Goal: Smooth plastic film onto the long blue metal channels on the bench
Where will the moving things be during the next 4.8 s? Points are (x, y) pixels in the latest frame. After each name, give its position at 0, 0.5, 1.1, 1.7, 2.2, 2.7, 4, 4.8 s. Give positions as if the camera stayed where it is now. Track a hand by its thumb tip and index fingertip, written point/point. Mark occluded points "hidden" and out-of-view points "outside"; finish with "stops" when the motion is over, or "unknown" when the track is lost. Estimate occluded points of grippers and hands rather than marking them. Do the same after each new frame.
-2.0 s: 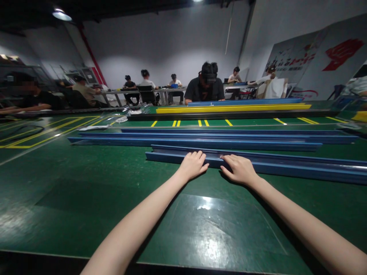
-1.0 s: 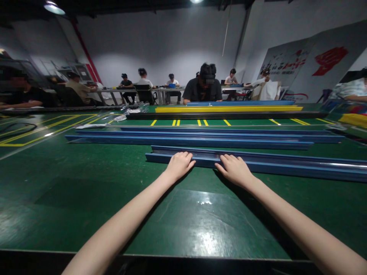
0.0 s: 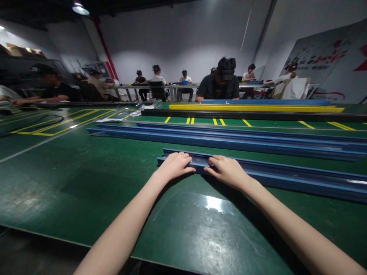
long blue metal channel: (272, 176) (264, 173) (263, 173) stops
left hand: (194, 170)/(189, 165) (194, 170)/(188, 163) (194, 169)/(187, 162) (194, 169)/(187, 163) (193, 167)/(187, 161) (193, 167)/(184, 165) stops
right hand: (206, 168)/(210, 167) (203, 170)/(204, 167) (203, 169)/(205, 167) (203, 169)/(204, 167) (203, 169)/(203, 166) (203, 169)/(203, 166) (203, 168)/(207, 168) (204, 169)/(202, 165)

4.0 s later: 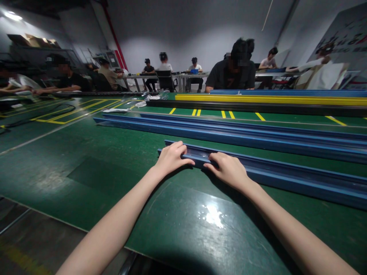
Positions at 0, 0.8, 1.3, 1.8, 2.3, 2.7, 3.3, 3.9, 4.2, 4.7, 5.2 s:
long blue metal channel: (272, 175) (272, 174) (270, 173) (269, 174) (266, 173) (276, 174) (323, 185) (331, 188) (323, 186) (293, 178) (288, 177)
left hand: (195, 163)/(183, 156) (190, 163)/(184, 158) (186, 160)/(182, 154) unknown
right hand: (205, 164)/(210, 164) (206, 165)/(204, 160) (206, 165)/(205, 159) (206, 165)/(204, 158) (206, 165)/(205, 159) (205, 166)/(202, 156) (233, 168)/(236, 169) (273, 178)/(282, 180) (267, 176)/(276, 178) (229, 169)/(236, 169) (255, 173)/(259, 174)

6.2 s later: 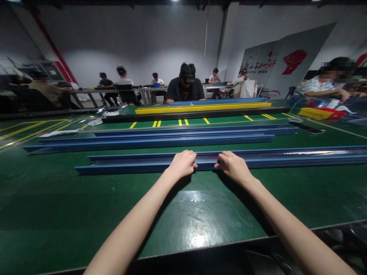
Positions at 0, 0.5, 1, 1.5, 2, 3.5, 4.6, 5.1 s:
long blue metal channel: (215, 160) (212, 161) (204, 160) (203, 159) (205, 159) (204, 156) (205, 145) (205, 142)
left hand: (195, 164)/(193, 164) (192, 164)/(191, 164) (167, 163)/(166, 164) (171, 165)/(166, 163) (180, 165)/(174, 162) (171, 151)/(169, 154) (168, 142)/(168, 143) (167, 140)/(166, 141)
right hand: (216, 164)/(220, 163) (214, 164)/(218, 164) (202, 164)/(207, 162) (205, 162)/(210, 162) (216, 162)/(223, 162) (225, 162)/(236, 161) (215, 149)/(225, 149) (211, 145)/(221, 146)

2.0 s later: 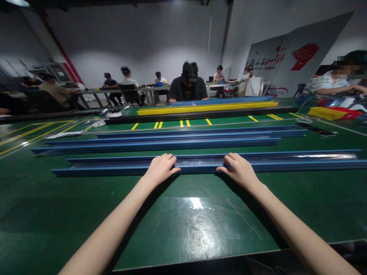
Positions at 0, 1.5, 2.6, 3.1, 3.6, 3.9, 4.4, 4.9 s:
long blue metal channel: (205, 164) (204, 162) (206, 150) (207, 147) stops
left hand: (179, 169)/(173, 166) (171, 155)/(169, 157) (169, 145)/(168, 145) (167, 143)/(167, 144) (166, 141)/(165, 143) (167, 141)/(166, 142) (167, 143)/(166, 144) (169, 139)/(168, 142)
right hand: (217, 167)/(225, 167) (226, 167)/(238, 166) (216, 153)/(226, 152) (212, 149)/(223, 149) (211, 148)/(218, 149) (210, 150)/(215, 145) (212, 152)/(217, 146) (217, 143)/(218, 142)

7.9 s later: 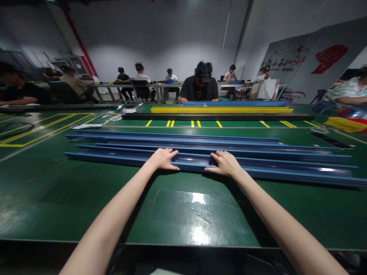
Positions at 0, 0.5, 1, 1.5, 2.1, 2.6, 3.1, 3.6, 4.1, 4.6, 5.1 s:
long blue metal channel: (201, 164) (198, 165) (199, 165) (196, 164) (181, 162) (168, 159) (158, 158) (149, 156) (142, 155) (143, 154) (144, 153)
left hand: (179, 170)/(178, 152) (178, 170)/(177, 154) (225, 162)/(219, 158) (223, 155)/(219, 158) (190, 152)/(190, 156) (197, 150)/(196, 154) (198, 156)/(196, 156) (190, 154)/(190, 154) (183, 153)/(184, 153) (184, 152)/(184, 152) (184, 150)/(184, 150)
right hand: (206, 169)/(212, 158) (203, 170)/(210, 160) (240, 168)/(240, 158) (247, 170)/(246, 158) (240, 169)/(241, 157) (216, 165)/(220, 155) (205, 163)/(211, 155) (219, 162)/(222, 153) (226, 167)/(228, 155) (225, 166)/(227, 154) (223, 162)/(226, 150)

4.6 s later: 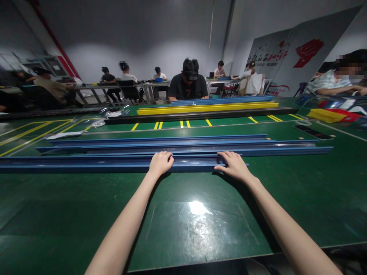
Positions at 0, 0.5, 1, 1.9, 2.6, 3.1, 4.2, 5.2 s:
long blue metal channel: (124, 164) (126, 162) (126, 162) (132, 164) stops
clear plastic film sheet: (202, 225) (202, 225) (202, 225) (199, 224) (205, 201) (232, 175) (227, 159) (220, 160)
left hand: (172, 157)/(172, 156) (172, 154)/(172, 154) (172, 154)/(172, 153) (171, 154)/(172, 153) (181, 155)/(183, 155) (204, 174)/(201, 175) (187, 159)/(189, 156) (196, 168)/(197, 158)
right hand: (215, 168)/(217, 154) (213, 164)/(216, 151) (213, 163)/(215, 151) (225, 217)/(223, 193) (222, 195)/(225, 188) (227, 173)/(227, 172) (209, 166)/(207, 155) (220, 160)/(220, 153)

